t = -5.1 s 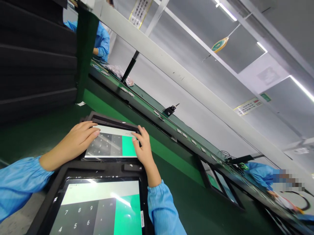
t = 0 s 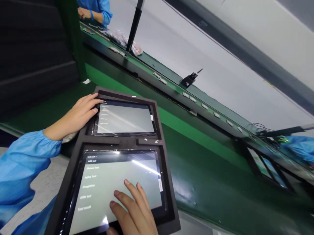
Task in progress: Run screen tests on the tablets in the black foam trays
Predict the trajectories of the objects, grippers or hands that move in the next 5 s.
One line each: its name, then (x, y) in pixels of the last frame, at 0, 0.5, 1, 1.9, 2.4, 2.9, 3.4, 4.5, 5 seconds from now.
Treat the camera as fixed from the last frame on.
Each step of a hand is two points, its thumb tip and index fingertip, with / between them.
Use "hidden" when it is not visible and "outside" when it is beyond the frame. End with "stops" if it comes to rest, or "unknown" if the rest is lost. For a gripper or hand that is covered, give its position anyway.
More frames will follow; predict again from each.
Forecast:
black foam tray with two tablets: (123, 142) (123, 142) (123, 142) (123, 142) (123, 142) (123, 142) (120, 144) (211, 165) (215, 135)
left hand: (96, 108)/(101, 102) (94, 109)/(102, 104) (94, 109)/(103, 104) (95, 109)/(100, 100) (90, 120)/(97, 117) (82, 130)/(98, 123) (63, 154)/(76, 140) (112, 111)/(112, 107) (113, 109)/(111, 102)
right hand: (106, 225)/(109, 202) (111, 198)/(110, 178) unknown

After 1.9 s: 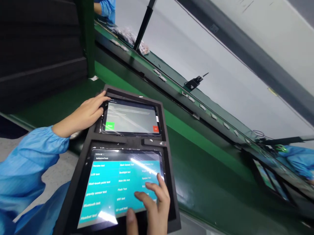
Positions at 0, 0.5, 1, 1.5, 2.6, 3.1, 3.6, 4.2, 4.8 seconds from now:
black foam tray with two tablets: (128, 141) (128, 141) (128, 141) (129, 144) (215, 170) (222, 141) (214, 145) stops
black foam tray with two tablets: hidden hidden hidden hidden (120, 145) (121, 146) (126, 143) (126, 144) (122, 145)
left hand: (104, 107)/(108, 98) (101, 118)/(106, 116) (93, 128)/(109, 123) (73, 151)/(85, 137) (120, 111)/(119, 106) (121, 108)/(118, 100) (121, 103)/(115, 102) (118, 101)/(117, 102) (118, 104)/(116, 104)
right hand: (134, 204)/(132, 195) (146, 231)/(144, 210) outside/(105, 212) (165, 192)/(174, 175) (220, 194)/(218, 195) (210, 144)/(210, 144) (220, 133)/(214, 133) (104, 163)/(108, 146) (98, 169)/(108, 151)

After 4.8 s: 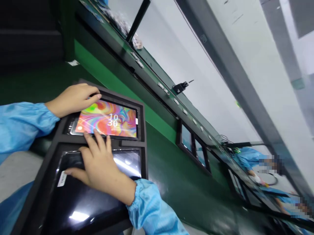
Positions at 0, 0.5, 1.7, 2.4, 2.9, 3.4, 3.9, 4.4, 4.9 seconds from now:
right hand: (65, 171)/(82, 150) (94, 176)/(103, 150) (126, 170)/(125, 154) (140, 112)/(134, 110) (139, 113)/(134, 111) (128, 158)/(121, 155) (100, 159)/(104, 148) (111, 153)/(109, 158) (129, 153)/(122, 151)

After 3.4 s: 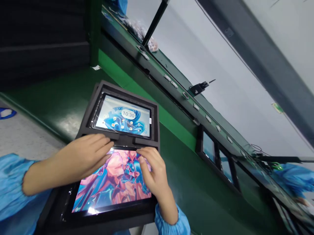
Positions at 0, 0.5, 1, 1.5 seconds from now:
left hand: (106, 151)/(113, 144) (98, 133)/(104, 124) (90, 150)/(100, 130) (94, 157)/(102, 141)
right hand: (141, 156)/(134, 152) (115, 154)/(119, 145) (125, 148)/(123, 154) (143, 150)/(135, 148)

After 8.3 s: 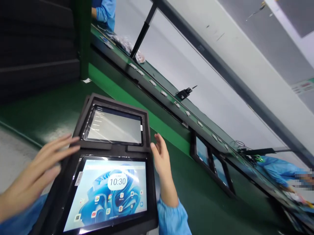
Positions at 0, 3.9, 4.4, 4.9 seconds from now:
left hand: (58, 164)/(77, 147) (58, 178)/(79, 157) (85, 142)/(94, 133) (96, 116)/(100, 110)
right hand: (152, 143)/(156, 134) (144, 199)/(139, 194) (93, 220)/(90, 203) (89, 206)/(90, 190)

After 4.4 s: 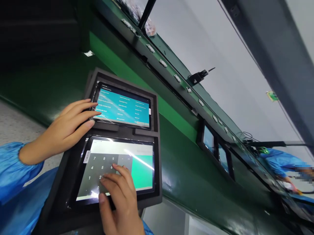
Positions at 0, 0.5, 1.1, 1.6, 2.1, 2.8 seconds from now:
left hand: (92, 121)/(100, 113) (101, 94)/(105, 88) (100, 94)/(102, 85) (98, 94)/(102, 87) (84, 101)/(98, 103) (48, 184)/(59, 154)
right hand: (104, 195)/(100, 181) (99, 183)/(99, 169) (110, 176)/(113, 161) (111, 178)/(108, 170) (106, 179)/(107, 170) (117, 203)/(114, 188)

